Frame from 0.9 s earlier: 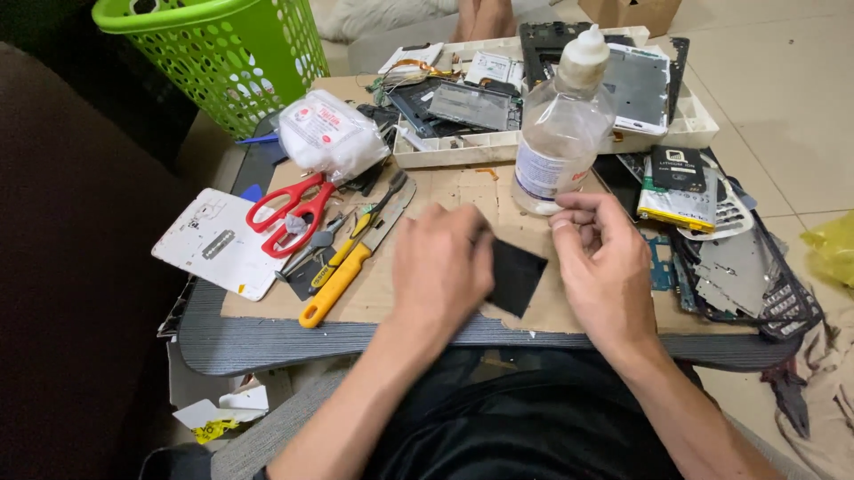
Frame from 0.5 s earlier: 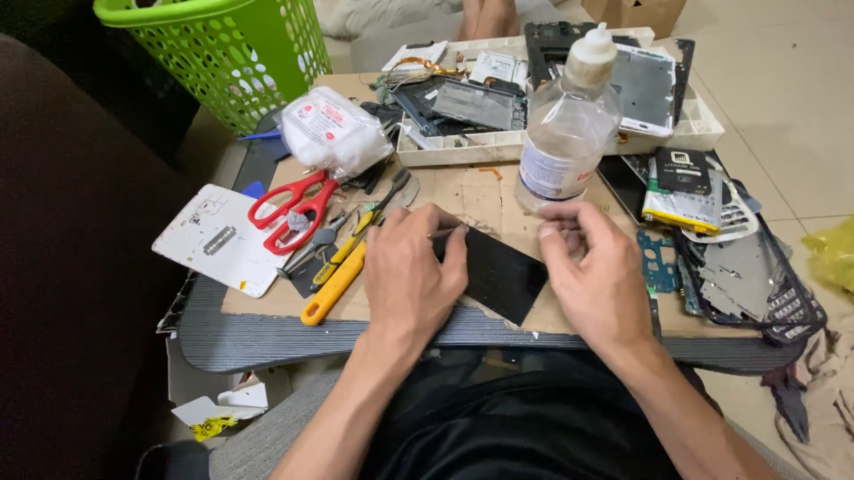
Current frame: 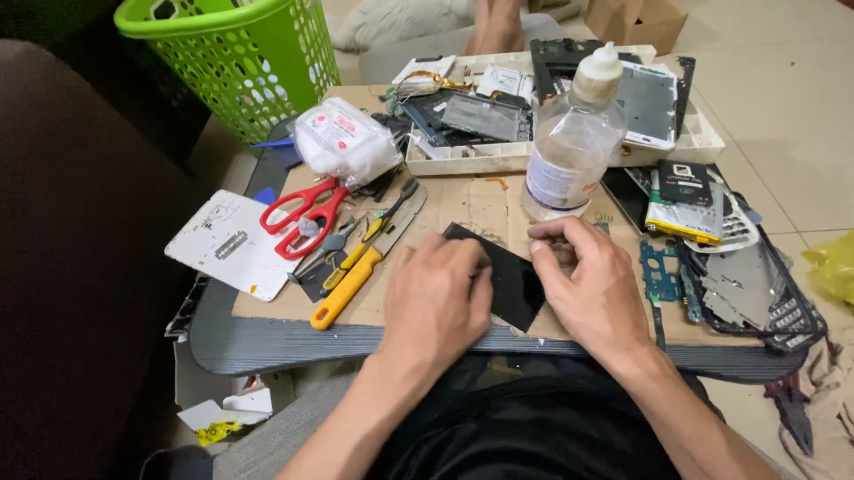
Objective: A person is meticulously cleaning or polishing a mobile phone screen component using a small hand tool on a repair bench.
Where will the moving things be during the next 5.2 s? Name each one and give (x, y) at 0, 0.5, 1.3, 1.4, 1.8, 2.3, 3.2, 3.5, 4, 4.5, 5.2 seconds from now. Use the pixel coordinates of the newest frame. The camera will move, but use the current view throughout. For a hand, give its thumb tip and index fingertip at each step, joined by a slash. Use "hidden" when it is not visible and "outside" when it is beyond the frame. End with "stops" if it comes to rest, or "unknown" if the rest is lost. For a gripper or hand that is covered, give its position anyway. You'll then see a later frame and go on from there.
small thin metal scraper blade: (478, 271) (436, 249) (453, 247) (460, 256) (483, 286) (438, 271) (415, 268) (449, 286) (452, 297) (423, 280) (469, 297)
left hand: (488, 273)/(485, 268) (453, 252)/(447, 246) (475, 266)/(473, 258) (489, 285)/(492, 277) (492, 295)/(491, 284) (456, 272)/(453, 266) (428, 274)/(425, 265) (456, 295)/(455, 286) (461, 303)/(462, 293) (432, 285)/(432, 277) (473, 304)/(474, 295)
right hand: (538, 249)/(530, 238) (556, 235)/(541, 233) (545, 246)/(552, 289) (537, 247)/(546, 289) (537, 248)/(550, 290) (533, 249)/(546, 288) (539, 243)/(551, 292) (539, 242)/(549, 288) (537, 242)/(547, 286) (540, 242)/(547, 288) (542, 249)/(534, 262)

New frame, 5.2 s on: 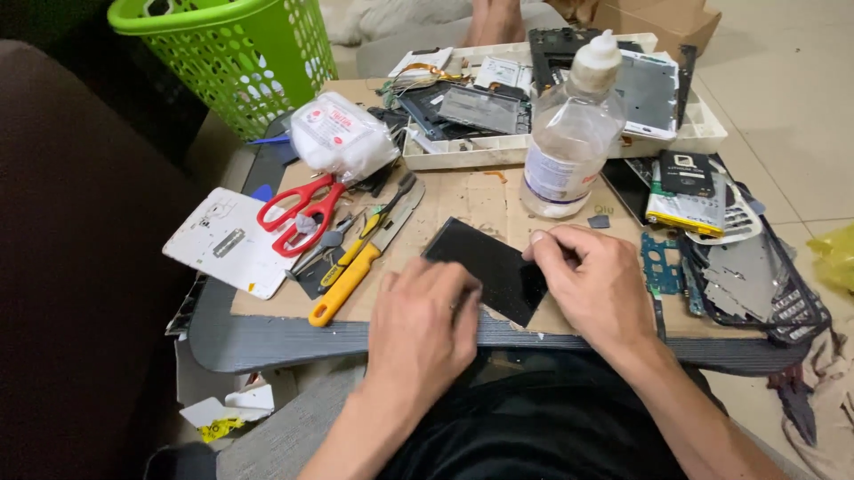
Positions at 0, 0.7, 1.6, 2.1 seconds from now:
small thin metal scraper blade: (467, 293) (467, 296) (454, 273) (438, 268)
left hand: (471, 300)/(472, 292) (483, 295)/(485, 290) (465, 276)/(466, 266) (451, 266)/(453, 262)
right hand: (540, 244)/(532, 257) (538, 237)/(547, 280) stops

